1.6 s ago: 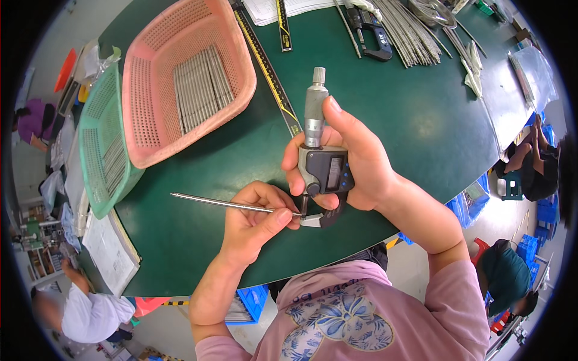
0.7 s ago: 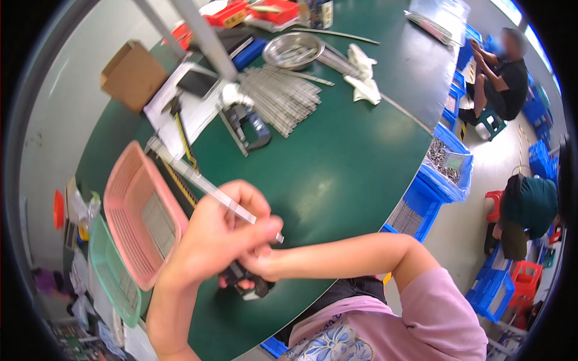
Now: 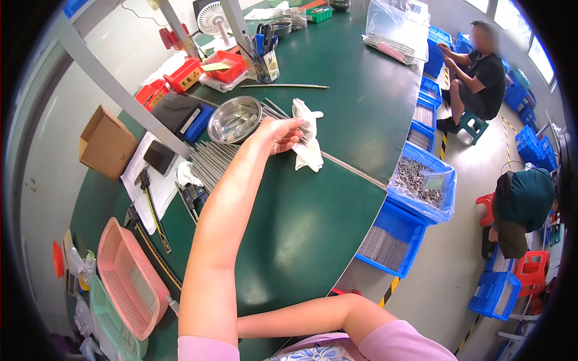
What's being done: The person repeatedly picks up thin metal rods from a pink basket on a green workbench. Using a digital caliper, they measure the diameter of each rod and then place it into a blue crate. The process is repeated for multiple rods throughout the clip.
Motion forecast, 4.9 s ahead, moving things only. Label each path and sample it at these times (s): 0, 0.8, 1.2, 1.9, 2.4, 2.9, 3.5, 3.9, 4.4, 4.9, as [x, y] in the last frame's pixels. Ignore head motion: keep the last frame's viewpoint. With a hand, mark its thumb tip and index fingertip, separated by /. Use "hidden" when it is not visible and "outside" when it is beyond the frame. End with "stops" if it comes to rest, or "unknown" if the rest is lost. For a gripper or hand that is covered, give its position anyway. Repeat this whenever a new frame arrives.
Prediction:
digital micrometer: [174, 307] [206, 321] [206, 319] [199, 326] [199, 315] stops
thin metal rod: hidden hidden [136, 291] [169, 344] [176, 345] [182, 344] [185, 342] [184, 345] [187, 344] [187, 349]
left hand: [300, 120]/[297, 129] [135, 287]/[136, 294] [138, 287]/[140, 292] [169, 343]/[172, 340] [195, 342]/[192, 338] [206, 343]/[200, 339] [208, 342]/[204, 338] [208, 344]/[202, 340] [209, 344]/[206, 341] [211, 347]/[204, 343]
right hand: [186, 330]/[175, 314] [193, 312]/[196, 324] [193, 306]/[196, 320] [196, 336]/[198, 332] [186, 289]/[193, 318] [187, 286]/[191, 319] [180, 292]/[191, 321] [189, 286]/[191, 320] [179, 291]/[192, 322] [185, 286]/[191, 322]

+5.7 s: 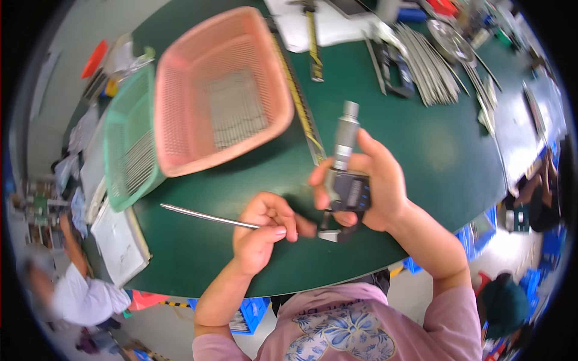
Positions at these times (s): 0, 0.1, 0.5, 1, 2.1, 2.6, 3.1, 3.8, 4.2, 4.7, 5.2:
digital micrometer: [346, 182] [350, 175] [362, 169] [336, 198] [347, 183] [344, 183] [344, 184] [344, 185] [346, 186] [343, 185] [342, 188]
thin metal rod: [224, 220] [287, 180] [329, 177] [255, 187] [259, 206] [260, 206] [257, 216] [257, 215] [259, 215] [259, 215] [256, 223]
left hand: [289, 226]/[294, 209] [288, 226]/[292, 208] [299, 214]/[307, 206] [283, 201]/[287, 183] [287, 215]/[293, 209] [300, 222]/[289, 209] [301, 232]/[290, 218] [306, 232]/[301, 223] [307, 233]/[302, 223] [303, 229]/[298, 221] [306, 239]/[297, 227]
right hand: [358, 132]/[319, 178] [361, 146]/[327, 167] [358, 146]/[358, 141] [328, 189]/[326, 188] [363, 133]/[327, 180] [362, 135]/[318, 179] [361, 132]/[318, 182] [362, 134]/[318, 184] [363, 134]/[322, 187] [362, 131]/[316, 185] [357, 133]/[316, 189]

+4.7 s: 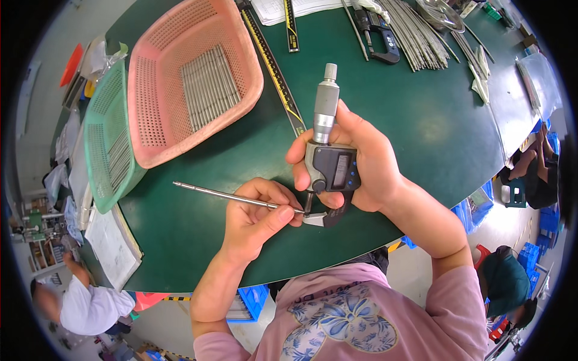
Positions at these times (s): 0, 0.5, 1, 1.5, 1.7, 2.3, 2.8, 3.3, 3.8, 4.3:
thin metal rod: [240, 199] [238, 207] [236, 202] [116, 157] [132, 143] hidden hidden hidden hidden hidden
thin metal rod: hidden hidden hidden hidden hidden [192, 99] [182, 100] [233, 180] [233, 185] [238, 190]
left hand: [289, 209]/[283, 201] [293, 220]/[282, 207] [275, 202]/[282, 196] [110, 174]/[111, 169] [118, 168]/[121, 161] [198, 98]/[187, 111] [169, 95]/[183, 104] [236, 181]/[244, 179] [240, 185]/[248, 181] [293, 208]/[278, 196]
right hand: [344, 96]/[297, 159] [339, 98]/[298, 164] [342, 100]/[299, 156] [348, 99]/[306, 147] [351, 94]/[308, 141] [335, 110]/[301, 149] [352, 98]/[303, 145] [360, 95]/[306, 146] [363, 94]/[305, 148] [351, 102]/[299, 161]

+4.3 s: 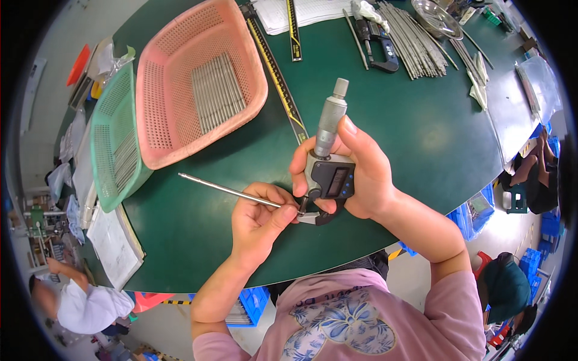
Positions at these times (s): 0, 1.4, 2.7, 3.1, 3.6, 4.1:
digital micrometer: [328, 167] [327, 166] [324, 168] [324, 169] [336, 145] [317, 172]
thin metal rod: [241, 193] [240, 204] [240, 214] [233, 213] [269, 190] [226, 208]
left hand: [293, 211]/[279, 199] [293, 219]/[283, 209] [292, 225]/[281, 214] [280, 214]/[278, 204] [253, 223]/[256, 192] [250, 196]/[254, 188]
right hand: [349, 110]/[300, 165] [344, 107]/[298, 168] [336, 108]/[299, 174] [335, 111]/[296, 172] [319, 142]/[310, 139] [313, 148]/[295, 169]

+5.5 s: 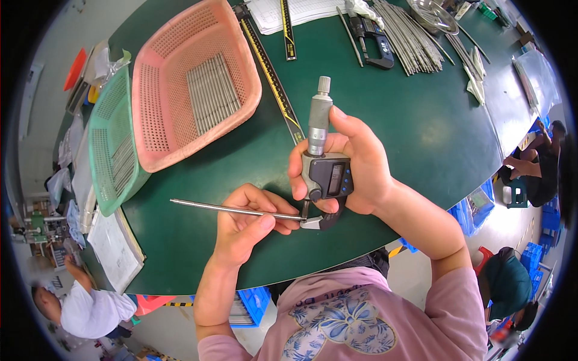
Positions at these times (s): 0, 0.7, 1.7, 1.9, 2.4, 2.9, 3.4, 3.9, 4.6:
thin metal rod: [238, 210] [238, 212] [239, 209] [239, 207] [237, 216] [240, 215] [108, 156] [125, 149] hidden
left hand: [273, 215]/[269, 209] [285, 223]/[274, 211] [291, 220]/[281, 210] [287, 217]/[279, 209] [289, 226]/[277, 216] [287, 224]/[280, 214] [118, 177]/[116, 163] [123, 153]/[124, 149] [199, 97]/[194, 108]
right hand: [338, 106]/[298, 173] [332, 109]/[297, 172] [332, 108]/[297, 173] [332, 107]/[297, 172] [331, 107]/[290, 172] [329, 108]/[294, 175] [340, 106]/[304, 158] [340, 104]/[301, 153] [323, 119]/[290, 166]

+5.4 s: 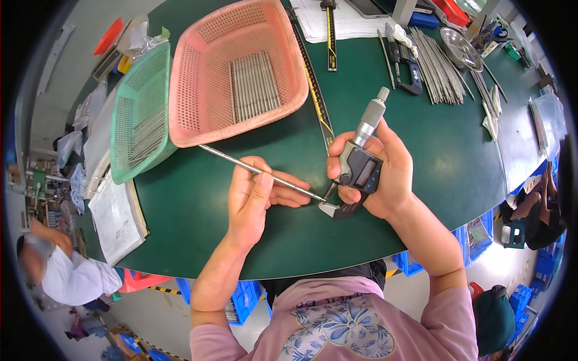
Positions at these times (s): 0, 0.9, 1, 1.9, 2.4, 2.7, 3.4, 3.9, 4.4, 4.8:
digital micrometer: [359, 160] [359, 163] [354, 166] [351, 167] [351, 167] [354, 166] [341, 166] [323, 128] [288, 127] [328, 218]
thin metal rod: [263, 173] [273, 176] [271, 177] [268, 186] [267, 185] [269, 186] [267, 190] [453, 140] [484, 94] [486, 93]
left hand: [263, 172]/[269, 168] [308, 201]/[296, 184] [307, 202]/[294, 185] [312, 208]/[302, 197] [309, 206]/[303, 196] [311, 206]/[305, 197] [300, 205]/[295, 196] [451, 203]/[439, 184] [497, 114]/[491, 115] [485, 94]/[475, 97]
right hand: [385, 115]/[337, 150] [384, 117]/[332, 159] [379, 118]/[329, 160] [371, 119]/[328, 164] [372, 120]/[327, 161] [373, 120]/[332, 162] [362, 120]/[318, 162] [331, 139]/[311, 168] [298, 154]/[282, 160] [317, 140]/[299, 171]

